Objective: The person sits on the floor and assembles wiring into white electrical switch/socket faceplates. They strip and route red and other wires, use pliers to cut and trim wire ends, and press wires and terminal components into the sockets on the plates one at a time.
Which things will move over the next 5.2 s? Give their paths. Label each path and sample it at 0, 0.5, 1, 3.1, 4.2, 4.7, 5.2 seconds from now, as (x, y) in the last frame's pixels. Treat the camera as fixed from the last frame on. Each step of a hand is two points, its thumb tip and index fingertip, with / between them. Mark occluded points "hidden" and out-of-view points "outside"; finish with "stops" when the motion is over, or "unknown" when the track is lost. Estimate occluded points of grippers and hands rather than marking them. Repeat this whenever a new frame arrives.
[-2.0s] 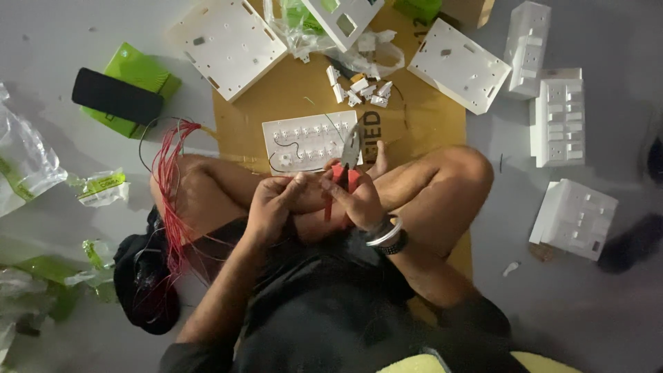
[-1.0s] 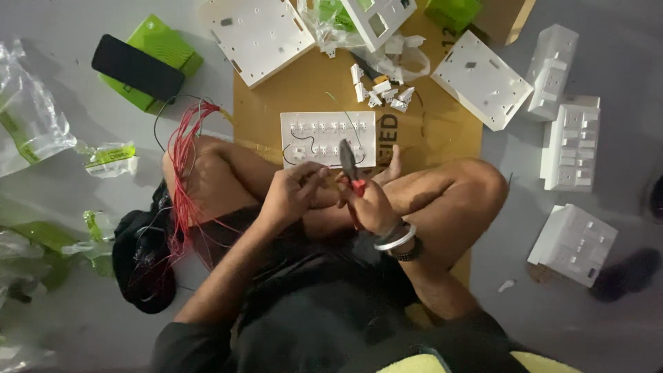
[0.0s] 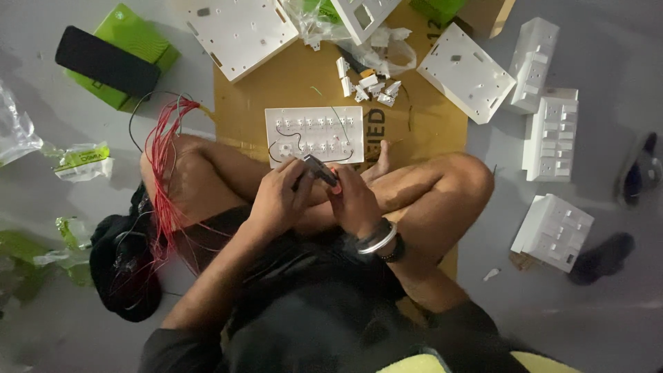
red-handled pliers: (328, 178) (328, 181) (368, 164) (339, 172) (377, 168) (372, 188) (339, 211)
short red wire piece: (305, 163) (308, 165) (308, 162) hidden (350, 170) (330, 120) (323, 99)
left hand: (310, 176)/(304, 174) (325, 187)/(311, 182) (296, 169)/(302, 176) (297, 193)/(295, 184) (344, 190)/(352, 178) (325, 124)/(320, 121) (318, 103)/(304, 94)
right hand: (326, 182)/(329, 169) (324, 195)/(317, 188) (360, 163)/(355, 161) (331, 182)/(332, 173) (358, 163)/(353, 169) (365, 167)/(357, 175) (326, 214)/(327, 218)

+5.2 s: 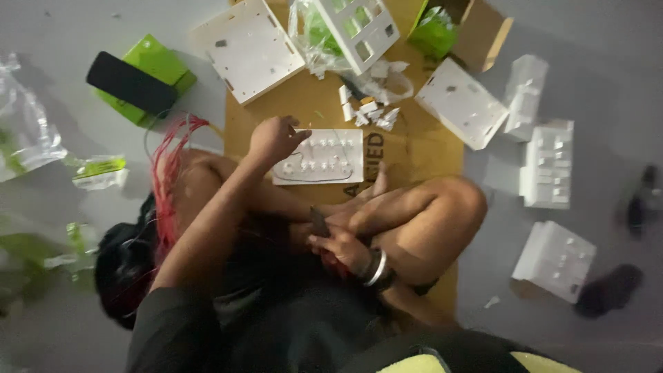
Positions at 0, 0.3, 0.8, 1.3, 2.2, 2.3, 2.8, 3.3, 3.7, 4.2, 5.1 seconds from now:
red-handled pliers: (325, 236) (313, 229) (341, 216) (348, 210) (335, 217) (337, 211) (348, 217) (324, 225) (327, 226) (321, 225) (320, 224)
bundle of red wire: (165, 184) (165, 184) (165, 184) (162, 222) (160, 222) (172, 220) (196, 216) (219, 193) (186, 195) (185, 196) (194, 196)
short red wire piece: (310, 133) (313, 152) stops
left hand: (307, 136)/(295, 128) (272, 226)/(254, 222) (281, 261)/(288, 246) (177, 277)/(150, 293) (281, 238)/(258, 251) (301, 251)/(284, 254) (306, 221)/(307, 214) (307, 220)/(306, 212) (308, 219)/(307, 208) (302, 217)/(298, 209) (300, 219)/(300, 214)
right hand: (313, 239)/(314, 243) (304, 239)/(305, 241) (334, 221)/(317, 207) (341, 213)/(331, 206) (319, 221)/(315, 220) (319, 219)/(317, 224) (341, 215)/(333, 207) (315, 239)/(304, 229) (317, 238)/(312, 226) (313, 242)/(306, 215) (317, 232)/(321, 213)

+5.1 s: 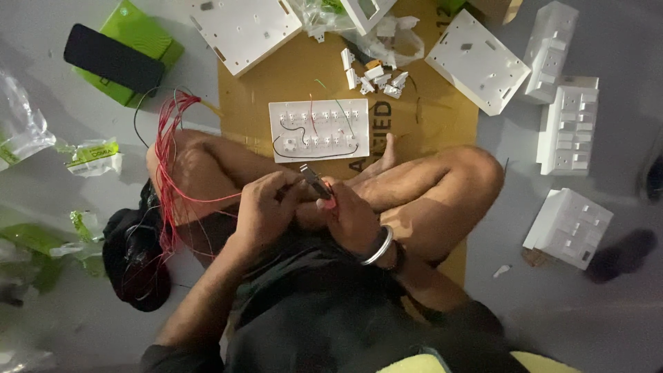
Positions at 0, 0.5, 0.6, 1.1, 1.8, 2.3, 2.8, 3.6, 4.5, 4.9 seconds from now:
red-handled pliers: (323, 191) (319, 187) (317, 185) (353, 171) (375, 191) (364, 197) (359, 192) (370, 172) (369, 182) (369, 181)
bundle of red wire: (166, 166) (166, 169) (165, 168) (170, 162) (170, 168) (180, 173) (180, 166) (165, 159) (163, 163) (159, 164)
left hand: (302, 185)/(302, 181) (324, 169)/(297, 187) (308, 152)/(293, 181) (299, 143)/(289, 171) (293, 217)/(297, 207) (323, 220)/(345, 201) (309, 202)/(324, 179) (311, 189)/(325, 169) (309, 182)/(319, 168) (317, 177)/(315, 175)
right hand: (320, 200)/(323, 179) (304, 201)/(303, 207) (300, 197)/(297, 207) (348, 155)/(336, 157) (338, 206)/(335, 188) (338, 195)/(337, 191) (335, 184)/(346, 189) (347, 155)/(351, 178) (342, 169)/(342, 166) (339, 162)/(338, 156)

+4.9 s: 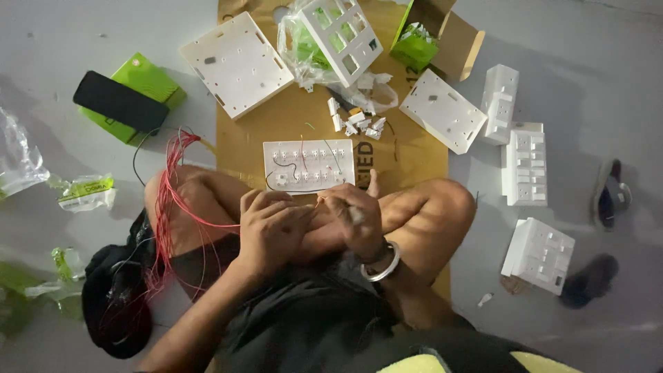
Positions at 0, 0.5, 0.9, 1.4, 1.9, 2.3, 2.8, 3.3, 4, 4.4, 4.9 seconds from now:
red-handled pliers: (354, 214) (342, 214) (345, 215) (345, 225) (321, 247) (300, 226) (290, 221) (288, 223) (285, 233) (279, 252) (315, 213)
short red wire piece: hidden hidden hidden hidden hidden hidden hidden hidden (300, 204) (278, 196) (275, 197)
left hand: (310, 211)/(308, 209) (305, 223)/(305, 218) (299, 222)/(303, 218) (269, 209)/(271, 202) (265, 202)/(259, 177) (262, 200)/(250, 171) (270, 208)/(254, 174) (268, 212)/(257, 178) (277, 213)/(269, 191) (269, 214)/(264, 211) (287, 217)/(293, 218)
right hand: (328, 198)/(327, 193) (314, 207)/(311, 210) (310, 225)/(314, 212) (336, 200)/(326, 211) (309, 255)/(305, 230) (294, 241)/(288, 238) (295, 241)/(285, 218) (291, 238)/(295, 209) (288, 238)/(288, 220) (279, 263)/(276, 243) (299, 229)/(297, 212)

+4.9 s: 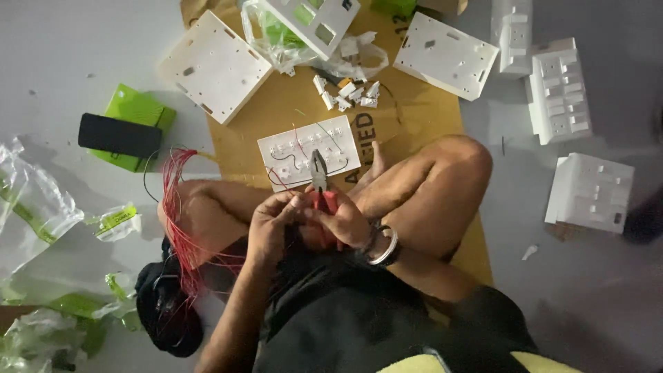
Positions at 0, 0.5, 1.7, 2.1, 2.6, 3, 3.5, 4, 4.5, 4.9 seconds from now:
red-handled pliers: (322, 192) (336, 184) (322, 191) (324, 195) (338, 186) (431, 113) (426, 120) (418, 130) stops
short red wire piece: (280, 182) (317, 181) (300, 180) (304, 178) (282, 156) (306, 151) (330, 147) (333, 144) (333, 141) (332, 137)
left hand: (295, 200)/(302, 200) (309, 208)/(313, 190) (309, 192)/(305, 190) (322, 188)/(308, 194) (286, 159)/(288, 182) (301, 146)/(312, 157) (326, 143)/(333, 148) (329, 149)/(328, 147) (325, 143)/(329, 144) (325, 143)/(328, 142)
right hand: (308, 211)/(305, 194) (323, 196)/(322, 182) (333, 202)/(325, 173) (324, 218)/(311, 203) (332, 170)/(334, 176) (427, 126)/(428, 113) (357, 119)/(349, 102) (336, 143)/(339, 139) (334, 133)/(342, 142) (340, 124)/(343, 127)

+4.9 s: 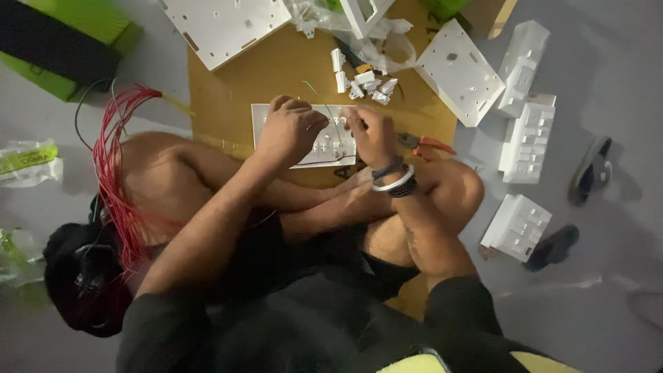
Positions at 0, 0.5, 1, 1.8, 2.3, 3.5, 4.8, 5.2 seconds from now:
white wired switch faceplate: (304, 136) (304, 136) (304, 136) (304, 136) (310, 131) (316, 91) (275, 117) (270, 116)
yellow screwdriver: hidden hidden hidden hidden hidden (369, 152) (347, 120) (332, 118)
left hand: (321, 125)/(323, 124) (326, 127)/(324, 126) (331, 128)/(326, 127) (334, 126)/(327, 125) (270, 115)/(264, 119) (259, 65)/(256, 64) (291, 141)/(290, 142) (296, 141)/(293, 140)
right hand: (345, 110)/(344, 114) (340, 117)/(340, 111) (338, 117)/(336, 119) (331, 114)/(333, 119) (357, 125)/(364, 121) (375, 98)/(381, 92) (347, 98)/(355, 88) (318, 124)/(329, 108)

